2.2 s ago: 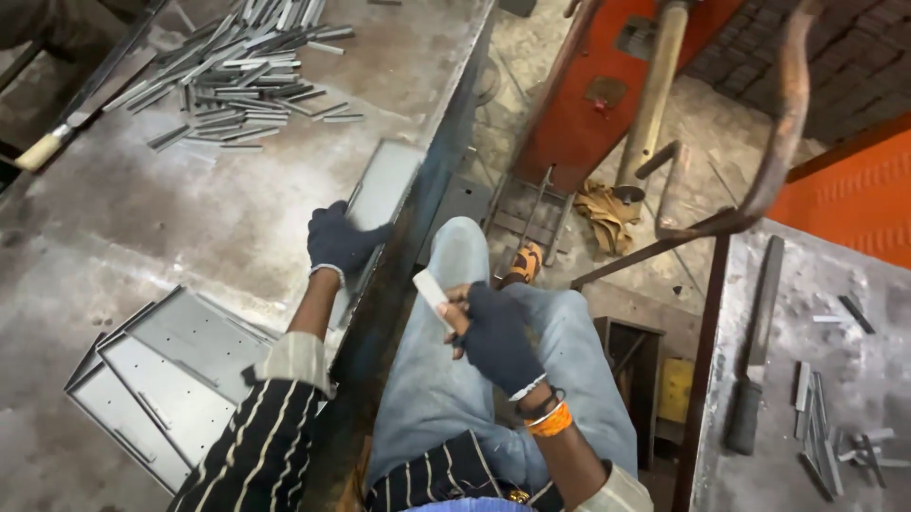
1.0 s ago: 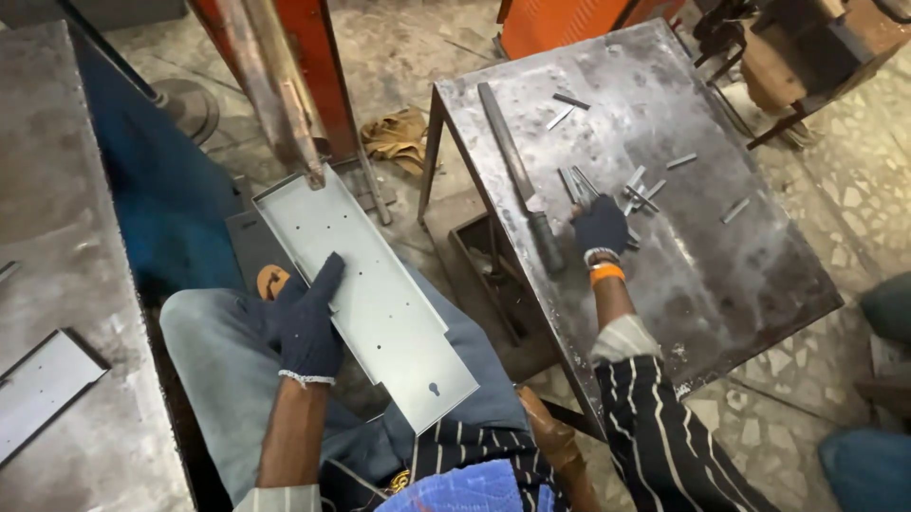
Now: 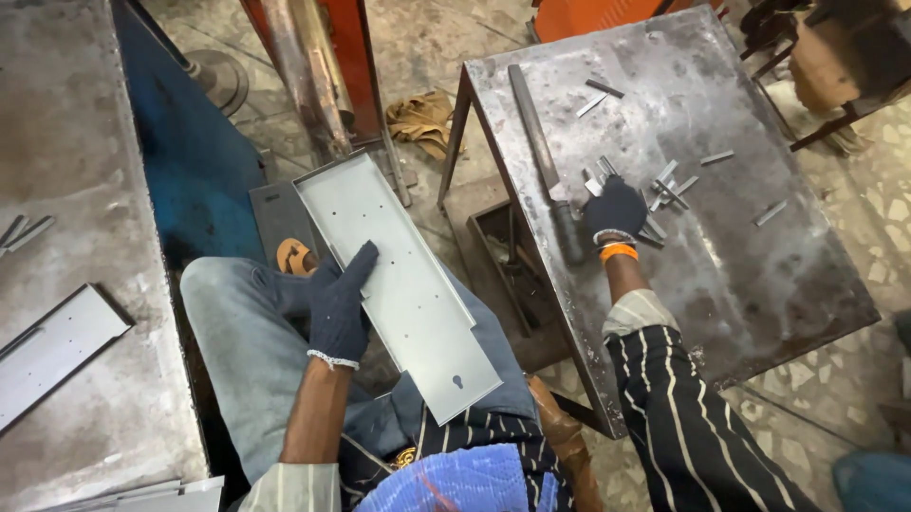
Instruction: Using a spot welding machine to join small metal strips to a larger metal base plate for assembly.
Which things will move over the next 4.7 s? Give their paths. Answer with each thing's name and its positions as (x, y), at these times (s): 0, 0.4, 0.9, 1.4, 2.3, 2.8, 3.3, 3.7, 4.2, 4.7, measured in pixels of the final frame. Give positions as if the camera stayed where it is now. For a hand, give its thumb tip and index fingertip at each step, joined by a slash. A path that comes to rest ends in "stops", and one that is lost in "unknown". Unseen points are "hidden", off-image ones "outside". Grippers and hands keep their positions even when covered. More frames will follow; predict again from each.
perforated metal base plate: (397, 284) (396, 284) (348, 297) (340, 299) (325, 248) (328, 250) (328, 243) (295, 182) (306, 201) (318, 240)
thin metal strip: (598, 182) (514, 215) (297, 300) (287, 271) (269, 218) (267, 211) hidden hidden hidden hidden
left hand: (368, 251)/(371, 239) (366, 260)/(374, 249) (339, 292)/(344, 274) (335, 286)/(340, 271) (317, 223)/(311, 207) (313, 220)/(310, 206) (310, 204)/(306, 184) (283, 147)/(283, 129) (297, 169)/(293, 146) (306, 199)/(306, 177)
right hand: (592, 198)/(604, 193) (472, 243)/(484, 240) (363, 280)/(370, 271) (375, 267)/(378, 233) (364, 204)/(387, 215) (360, 206)/(377, 208) (353, 197)/(372, 199) (358, 190)/(368, 182) (358, 218)/(372, 215) (378, 259)/(386, 252)

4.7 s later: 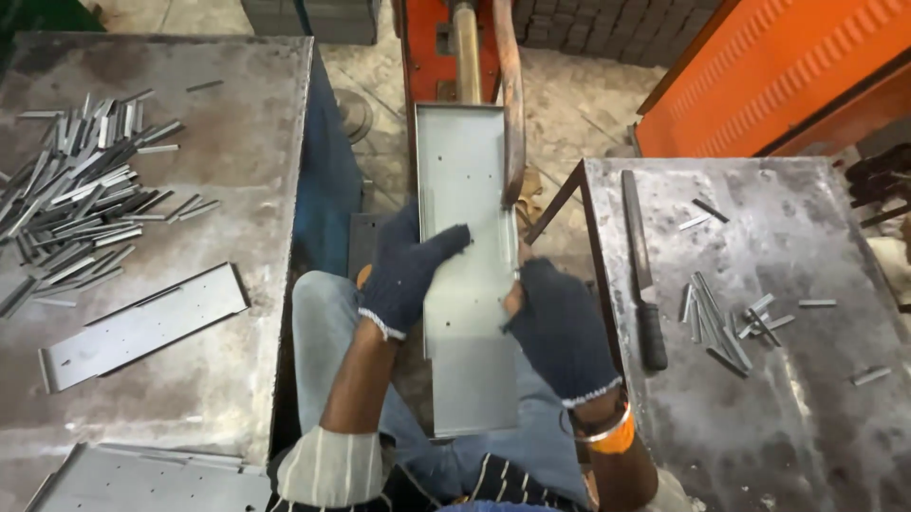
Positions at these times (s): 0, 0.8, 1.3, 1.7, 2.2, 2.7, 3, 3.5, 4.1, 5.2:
perforated metal base plate: (468, 267) (335, 340) outside (207, 431) (215, 424) outside outside (139, 507) stops
perforated metal base plate: (144, 326) (144, 326) (144, 326) (144, 326) (144, 326) (144, 326) (144, 326) (144, 326) (206, 360) (445, 324)
small flat metal spacer bar: hidden hidden (273, 431) (287, 425) (290, 424) (271, 437) (260, 405) (269, 387) (276, 368) hidden
left hand: (462, 231)/(461, 212) (308, 329)/(298, 319) outside (198, 430)/(174, 401) (228, 402)/(218, 398) (187, 487)/(169, 491) outside (184, 379)/(161, 353) (239, 369)/(206, 329) (427, 296)/(431, 280)
right hand: (513, 296)/(522, 291) (369, 333)/(390, 334) (292, 433)/(302, 417) (301, 427)/(312, 416) (305, 426)/(318, 411) (285, 436)/(296, 423) (251, 401)/(258, 395) (273, 387)/(278, 383) (282, 368)/(283, 365) (609, 317)/(620, 328)

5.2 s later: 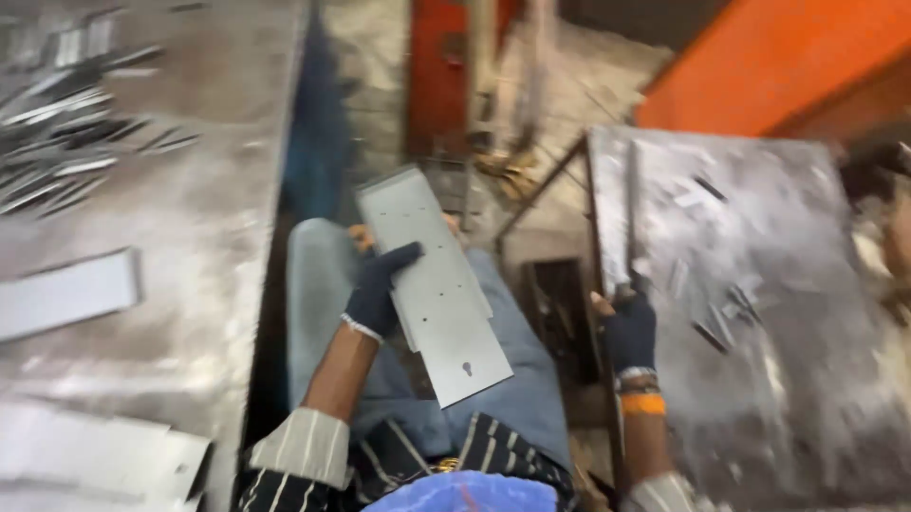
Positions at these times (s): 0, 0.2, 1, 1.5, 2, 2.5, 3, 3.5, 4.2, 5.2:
perforated metal base plate: (433, 284) (470, 281) (460, 278) (433, 285) (437, 285) (468, 261) (488, 241) (494, 231) (485, 169) (272, 378)
small flat metal spacer bar: hidden hidden (486, 287) (449, 260) hidden hidden hidden hidden hidden hidden
thin metal strip: hidden hidden (475, 265) (437, 275) (477, 248) (512, 221) (527, 189) (536, 179) hidden hidden
left hand: (417, 253)/(422, 237) (446, 243)/(446, 232) (449, 270)/(452, 258) (433, 282)/(436, 269) (429, 276)/(432, 272) (471, 265)/(457, 232) (480, 219)/(477, 197) (487, 214)/(486, 198) (475, 138)/(475, 114) (262, 349)/(254, 335)
right hand: (597, 294)/(606, 306) (650, 303)/(671, 309) (492, 305)/(508, 286) (462, 265)/(464, 262) (477, 269)/(505, 241) (511, 252)/(521, 248) (516, 216)/(536, 220) (530, 207)/(543, 219) (522, 203)/(533, 206) (322, 350)/(341, 344)

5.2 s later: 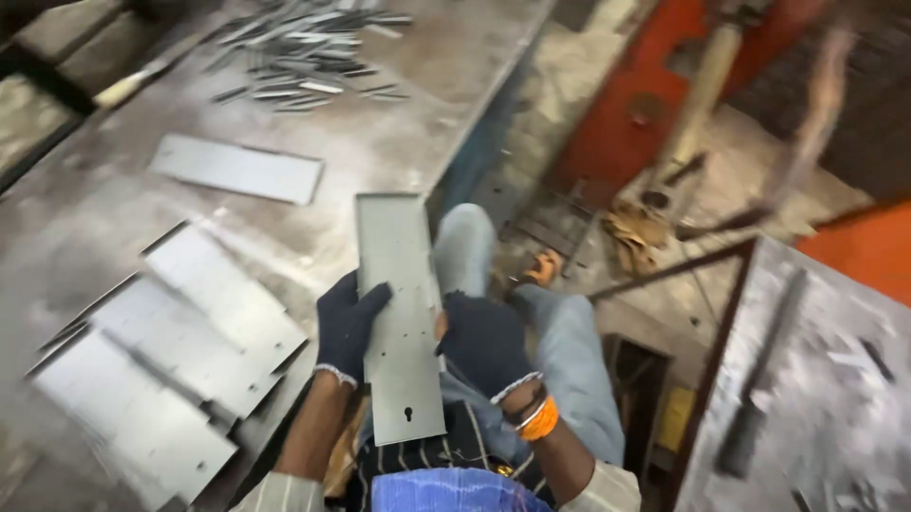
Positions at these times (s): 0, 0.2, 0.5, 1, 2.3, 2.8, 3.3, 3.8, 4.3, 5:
perforated metal base plate: (399, 316) (324, 339) (324, 319) (238, 329) (191, 307) (191, 307) (191, 307) hidden hidden hidden
perforated metal base plate: (238, 169) (238, 169) (238, 169) (238, 169) (312, 205) (355, 241) (428, 192) (584, 308) (596, 318) (578, 333)
small flat metal spacer bar: hidden hidden hidden (397, 318) (450, 314) (466, 300) (583, 326) hidden hidden (640, 324)
thin metal strip: hidden hidden hidden hidden hidden hidden hidden hidden (782, 426) (626, 332)
left hand: (386, 288)/(382, 274) (313, 322)/(305, 308) (318, 307)/(304, 289) (224, 317)/(211, 323) (350, 236)/(332, 175) (395, 246)/(350, 190) (425, 168)/(422, 162) (607, 285)/(604, 274) (611, 299)/(611, 290) (596, 331)/(596, 324)
right hand: (440, 313)/(455, 316) (366, 320)/(388, 322) (363, 295)/(374, 297) (388, 327)/(407, 331) (455, 314)/(463, 316) (473, 305)/(477, 300) (584, 329)/(582, 319) (761, 428)/(785, 446) (773, 407)/(786, 426) (647, 339)/(655, 331)

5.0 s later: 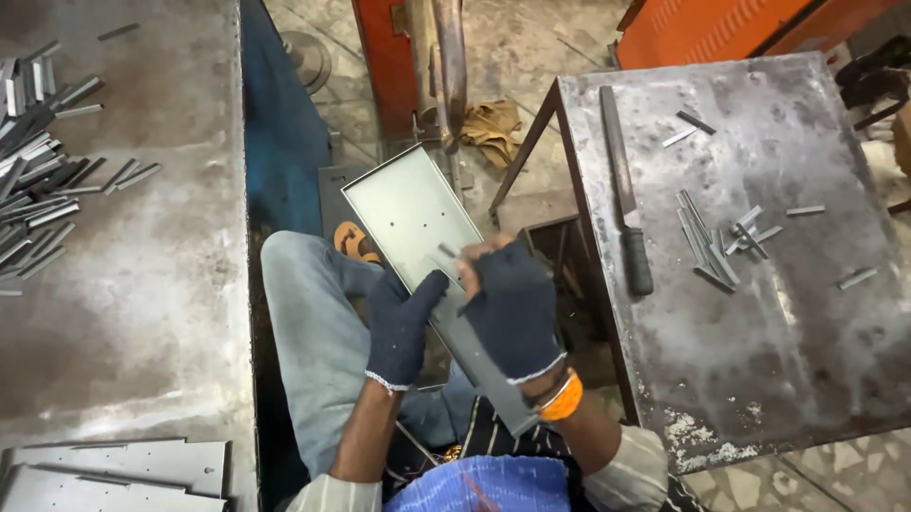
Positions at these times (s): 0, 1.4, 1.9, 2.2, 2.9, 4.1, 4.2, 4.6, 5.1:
perforated metal base plate: (438, 284) (436, 225) (437, 225) (447, 217) (423, 164) (176, 455) (169, 484) (148, 482) (142, 490)
small flat metal spacer bar: (450, 255) hidden hidden hidden hidden (242, 379) (235, 394) (214, 410) hidden
thin metal strip: (443, 270) (474, 166) (479, 168) (487, 159) hidden hidden hidden hidden hidden
left hand: (438, 278)/(440, 269) (430, 196)/(423, 178) (433, 194)/(430, 180) (438, 187)/(437, 171) (417, 118)/(418, 100) (158, 453)/(151, 454) (149, 482)/(146, 483) (134, 491)/(134, 487) (133, 506)/outside
right hand: (464, 264)/(465, 252) (473, 210)/(489, 204) (476, 204)/(495, 210) (489, 192)/(507, 196) (470, 188)/(483, 185) (254, 389)/(270, 372) (247, 402)/(258, 382) (204, 444)/(238, 412) (210, 420)/(231, 408)

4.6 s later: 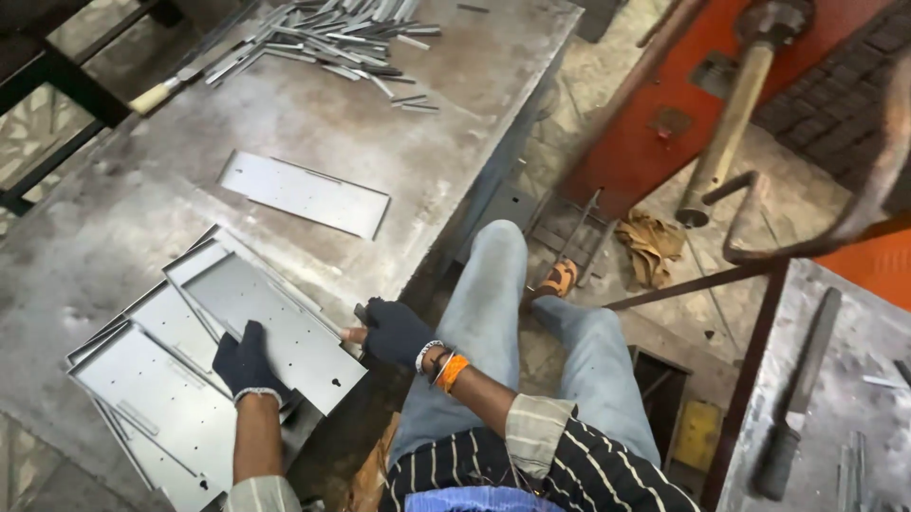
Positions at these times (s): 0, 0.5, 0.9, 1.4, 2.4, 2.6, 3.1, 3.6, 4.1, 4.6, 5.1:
perforated metal base plate: (270, 327) (266, 332) (282, 310) (274, 307) (250, 298) stops
perforated metal base plate: (305, 195) (305, 195) (305, 195) (305, 195) (363, 222) (369, 222) (457, 178) (564, 306) (616, 356) (642, 360) (641, 355)
thin metal strip: hidden hidden hidden hidden hidden hidden hidden outside outside (833, 489) (849, 449)
left hand: (255, 326)/(252, 321) (238, 334)/(205, 331) (256, 323)/(242, 323) (251, 313)/(233, 321) (446, 245)/(433, 203) (400, 258)/(385, 188) (488, 198)/(444, 145) (570, 274)/(571, 261) (630, 317)/(628, 314) (649, 334)/(647, 325) (639, 346)/(642, 345)
right hand: (342, 335)/(372, 329) (340, 316)/(354, 318) (321, 316)/(325, 300) (326, 309)/(317, 289) (463, 269)/(449, 278) (491, 271)/(475, 279) (551, 267)/(530, 266) (611, 330)/(601, 330) (809, 500)/(809, 500) (793, 463)/(794, 472) (666, 384)/(690, 370)

